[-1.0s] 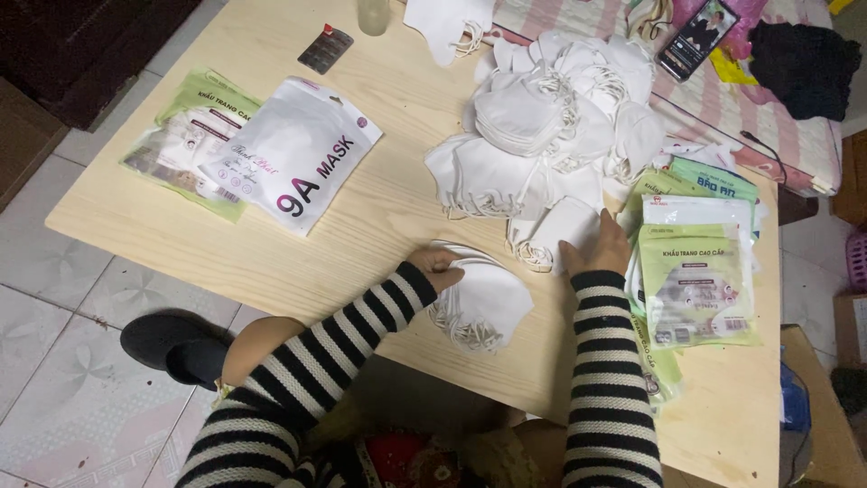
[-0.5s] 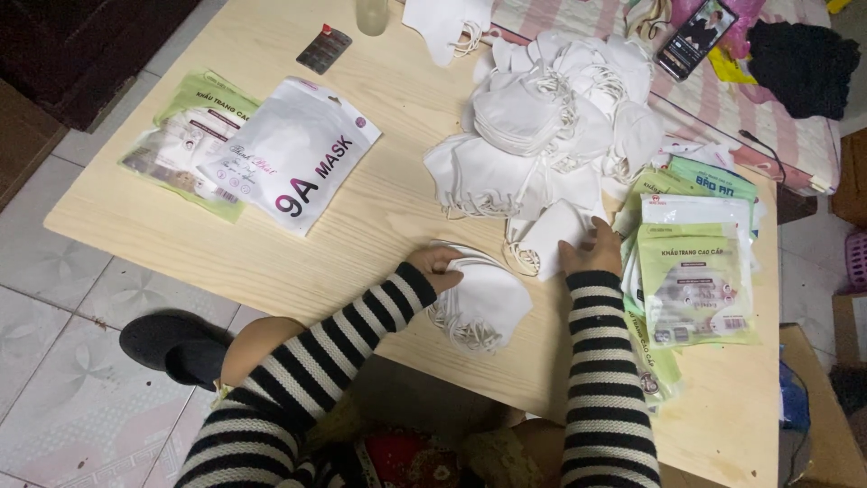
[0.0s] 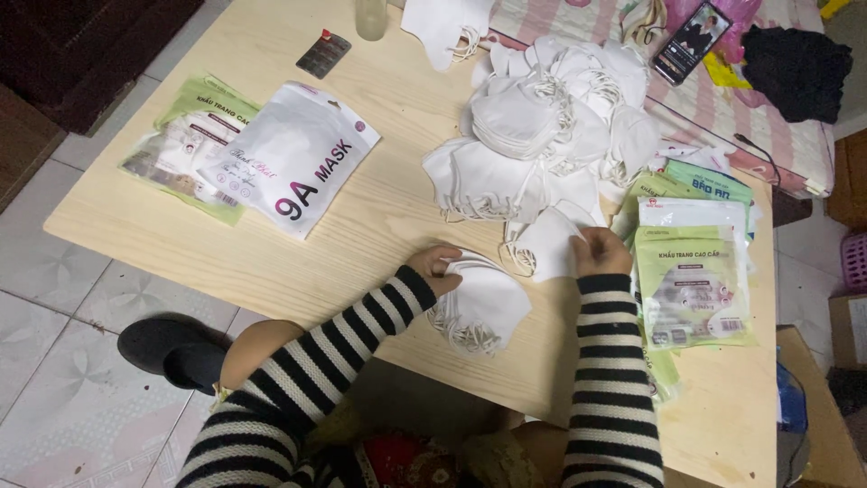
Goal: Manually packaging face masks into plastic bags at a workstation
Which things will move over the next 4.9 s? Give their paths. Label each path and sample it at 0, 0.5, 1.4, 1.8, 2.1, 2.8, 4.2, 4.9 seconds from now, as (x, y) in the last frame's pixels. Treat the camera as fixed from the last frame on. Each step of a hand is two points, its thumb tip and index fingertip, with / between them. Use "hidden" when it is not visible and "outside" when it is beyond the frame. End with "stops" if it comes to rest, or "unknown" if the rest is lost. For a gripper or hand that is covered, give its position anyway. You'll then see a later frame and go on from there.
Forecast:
stack of white masks: (478, 302) (464, 297) (480, 299) (480, 297) (480, 298) (474, 314) (543, 240) (543, 240)
white face mask: (549, 244) (507, 294) (490, 299) (490, 297) (490, 297) hidden hidden hidden
white face mask: hidden (569, 228) (562, 231) (559, 235) (564, 244) (476, 280) (455, 272) (454, 275)
white face mask: hidden hidden hidden hidden hidden hidden (556, 248) (491, 300)
left hand: (457, 275)/(458, 253) (458, 276)/(469, 263) (461, 280)/(471, 269) (464, 278)/(471, 270) (465, 278)/(472, 271) (451, 245)/(452, 240) (451, 247)/(452, 256) (456, 262)/(459, 265)
right hand: (575, 238)/(583, 232) (521, 272)/(524, 260) (562, 242)/(585, 223) (575, 238)/(584, 233) (586, 236)/(590, 235) (516, 259)/(519, 255) (551, 250)/(574, 232) (492, 279)/(501, 268)

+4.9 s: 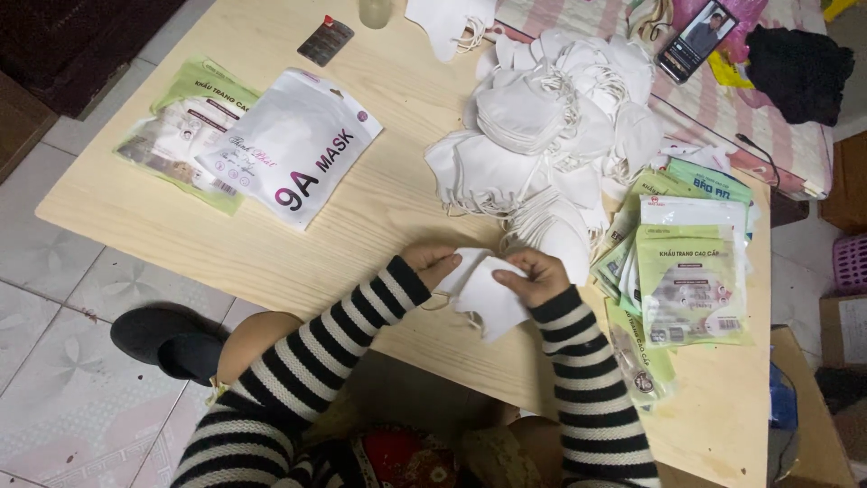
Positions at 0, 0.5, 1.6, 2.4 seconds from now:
white face mask: (457, 270) (448, 295) hidden hidden
white face mask: (493, 296) (479, 300) (476, 286) (459, 272)
white face mask: (562, 249) (562, 249) (557, 247) (494, 308)
left hand: (459, 256)/(461, 260) (469, 263)/(474, 277) (465, 261)/(466, 267) (459, 257)/(463, 254)
right hand: (494, 274)/(503, 263) (475, 278)/(483, 269) (552, 255)/(572, 245) (494, 288)/(499, 276)

